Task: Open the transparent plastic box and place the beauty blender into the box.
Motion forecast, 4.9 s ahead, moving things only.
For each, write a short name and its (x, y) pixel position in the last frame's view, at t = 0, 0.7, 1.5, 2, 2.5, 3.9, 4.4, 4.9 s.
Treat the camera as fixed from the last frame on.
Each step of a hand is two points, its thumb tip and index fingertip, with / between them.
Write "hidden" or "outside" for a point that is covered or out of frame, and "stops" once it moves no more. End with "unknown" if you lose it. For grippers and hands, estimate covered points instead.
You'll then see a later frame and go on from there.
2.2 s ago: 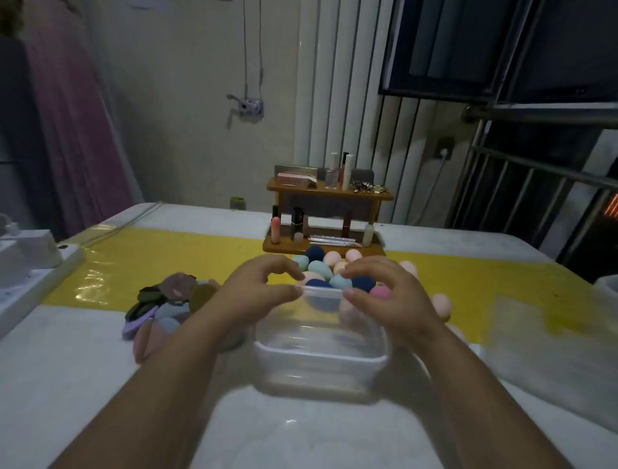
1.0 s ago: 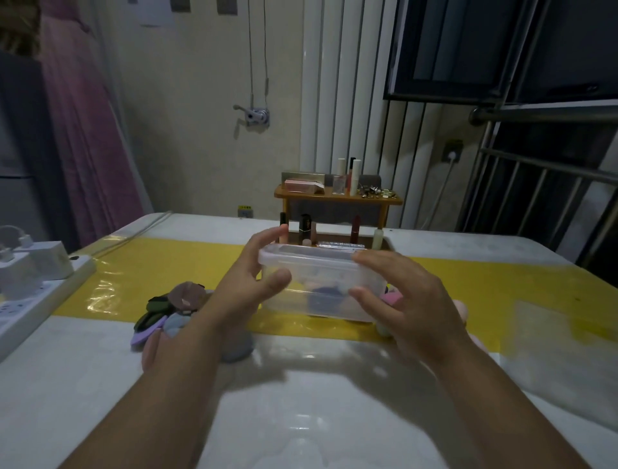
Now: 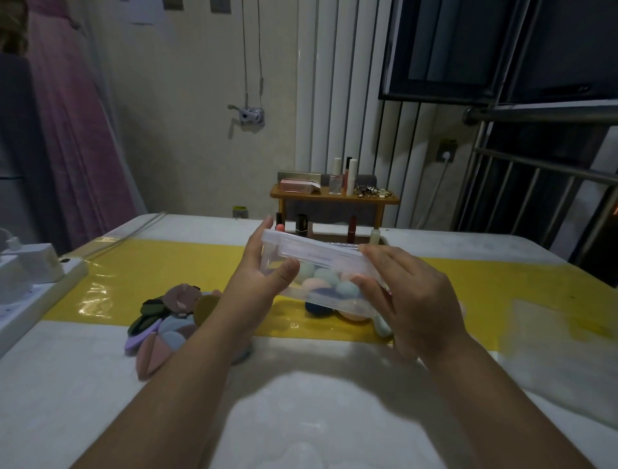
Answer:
transparent plastic box with hinged lid: (319, 276) (327, 300) (323, 321) (324, 327) (317, 326) stops
pale pink beauty blender: hidden (402, 346) (402, 346) (402, 346) hidden (408, 340) (401, 325) (344, 288)
left hand: (306, 257)/(275, 211) (294, 263)/(278, 250) (273, 311)/(300, 262) (281, 308)/(294, 263) (273, 302)/(287, 257) (260, 290)/(278, 257) (260, 292)/(278, 257) (259, 287)/(277, 257)
right hand: (357, 271)/(366, 243) (401, 249)/(390, 253) (392, 251)/(400, 253) (382, 279)/(382, 257) (366, 303)/(354, 276) (405, 348)/(407, 337) (397, 331)/(397, 312) (339, 279)/(343, 270)

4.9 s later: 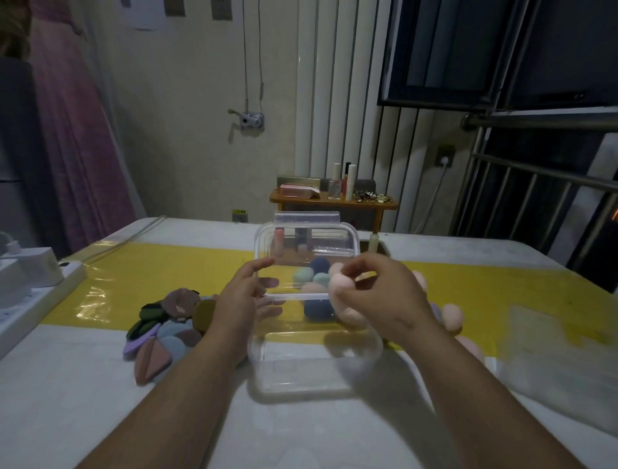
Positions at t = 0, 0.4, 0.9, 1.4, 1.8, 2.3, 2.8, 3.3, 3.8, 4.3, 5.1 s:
pale pink beauty blender: (342, 293) (281, 322) (271, 326) stops
mint green beauty blender: (382, 325) (382, 325) (382, 325) (382, 325) (382, 325) (382, 325) (378, 313) (338, 287) (299, 317) (293, 329) (294, 330)
right hand: (337, 284)/(341, 275) (278, 317)/(284, 300) (275, 323)/(279, 311) (284, 314)/(276, 299) (335, 284)/(329, 281) (385, 307)/(393, 309) (387, 304)/(388, 294) (341, 282)/(348, 268) (308, 313)/(310, 308) (299, 321)/(303, 318) (303, 320)/(300, 312)

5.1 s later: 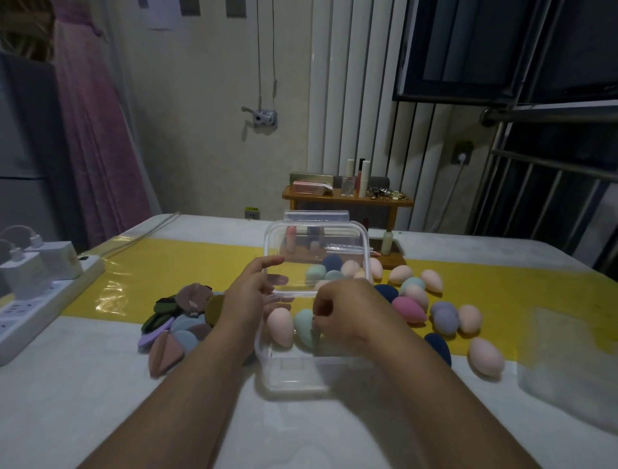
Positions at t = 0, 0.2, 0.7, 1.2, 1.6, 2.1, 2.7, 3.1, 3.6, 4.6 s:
pale pink beauty blender: (364, 315) (364, 315) (364, 315) (371, 306) (360, 280) (336, 309) (329, 324) stops
right hand: (315, 318)/(313, 310) (344, 293)/(334, 287) (375, 307)/(369, 295) (370, 304)/(371, 295) (368, 275)/(364, 269) (338, 302)/(323, 280) (328, 310)/(323, 302) (327, 320)/(325, 306) (330, 325)/(323, 314) (400, 302)/(403, 292)

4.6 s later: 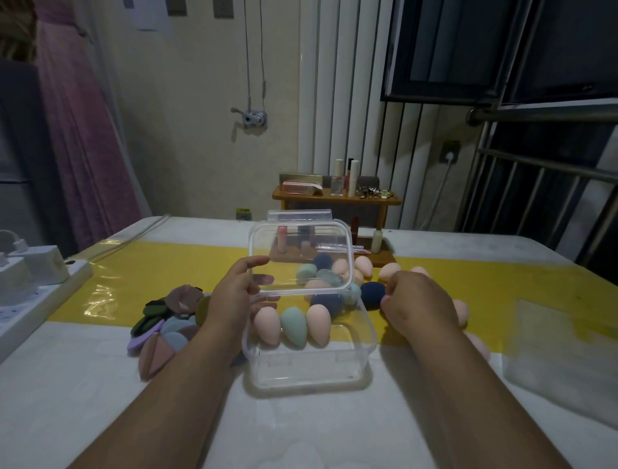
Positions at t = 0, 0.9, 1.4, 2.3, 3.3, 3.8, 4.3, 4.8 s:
transparent plastic box with hinged lid: (307, 327) (308, 328) (309, 328) (309, 328) (310, 328) (310, 328) (314, 328) (320, 328)
pale pink beauty blender: (267, 326) (268, 326) (268, 325) (269, 326) (269, 326) (269, 325) (274, 326) (281, 326)
mint green beauty blender: (294, 327) (295, 327) (295, 327) (295, 327) (295, 326) (295, 325) (300, 326) (308, 327)
pale pink beauty blender: (319, 324) (320, 324) (319, 324) (319, 324) (320, 323) (320, 323) (324, 323) (331, 324)
hot pink beauty blender: (385, 305) (385, 307) (377, 277) (344, 318) (341, 320) (340, 324) (350, 321) (359, 324)
left hand: (250, 291)/(270, 261) (253, 291)/(271, 262) (252, 292)/(271, 262) (253, 291)/(272, 260) (254, 291)/(271, 260) (251, 291)/(270, 260) (258, 289)/(273, 260) (269, 293)/(284, 258)
right hand: (389, 299)/(392, 289) (387, 311)/(395, 297) (375, 266)/(376, 265) (343, 308)/(340, 306) (339, 318)/(337, 298) (341, 322)/(339, 306) (383, 290)/(373, 288) (410, 345)/(408, 318)

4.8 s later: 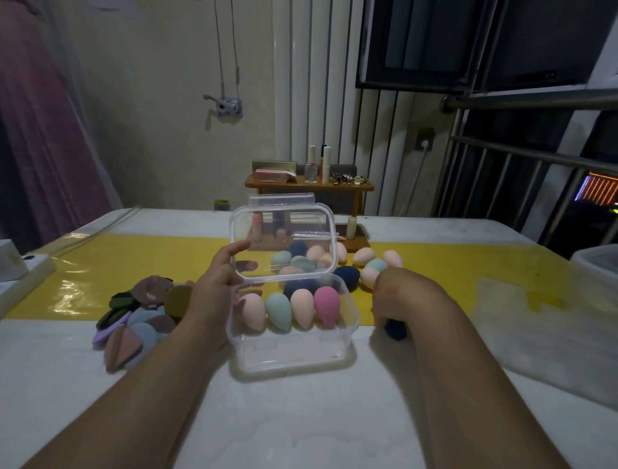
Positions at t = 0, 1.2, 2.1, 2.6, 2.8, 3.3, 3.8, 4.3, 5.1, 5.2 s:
transparent plastic box with hinged lid: (292, 312) (292, 312) (293, 312) (293, 311) (294, 311) (305, 313) stops
navy blue beauty blender: (396, 328) (273, 300) (245, 327) (245, 327) (249, 327) (261, 328) stops
right hand: (380, 325)/(379, 300) (271, 293)/(264, 282) (251, 324)/(254, 316) (264, 313)/(243, 312) (266, 309)/(247, 308) (331, 275)/(322, 283) (386, 311)/(382, 296) (389, 314)/(383, 293) (364, 257)/(348, 245) (348, 243)/(332, 238)

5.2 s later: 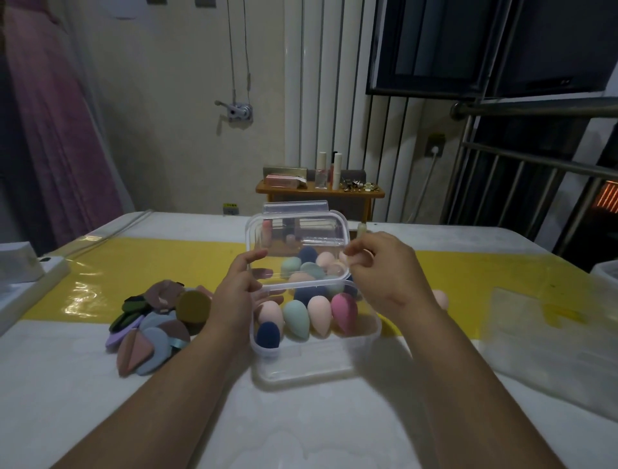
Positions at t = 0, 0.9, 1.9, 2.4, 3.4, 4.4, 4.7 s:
lavender gourd-shaped beauty blender: (411, 303) (411, 303) (411, 303) hidden hidden hidden (344, 262)
right hand: (359, 252)/(343, 246) (285, 329)/(283, 314) (290, 317)/(284, 299) (346, 258)/(340, 265) (388, 296)/(400, 276) (385, 276)/(386, 268) (347, 262)/(348, 243)

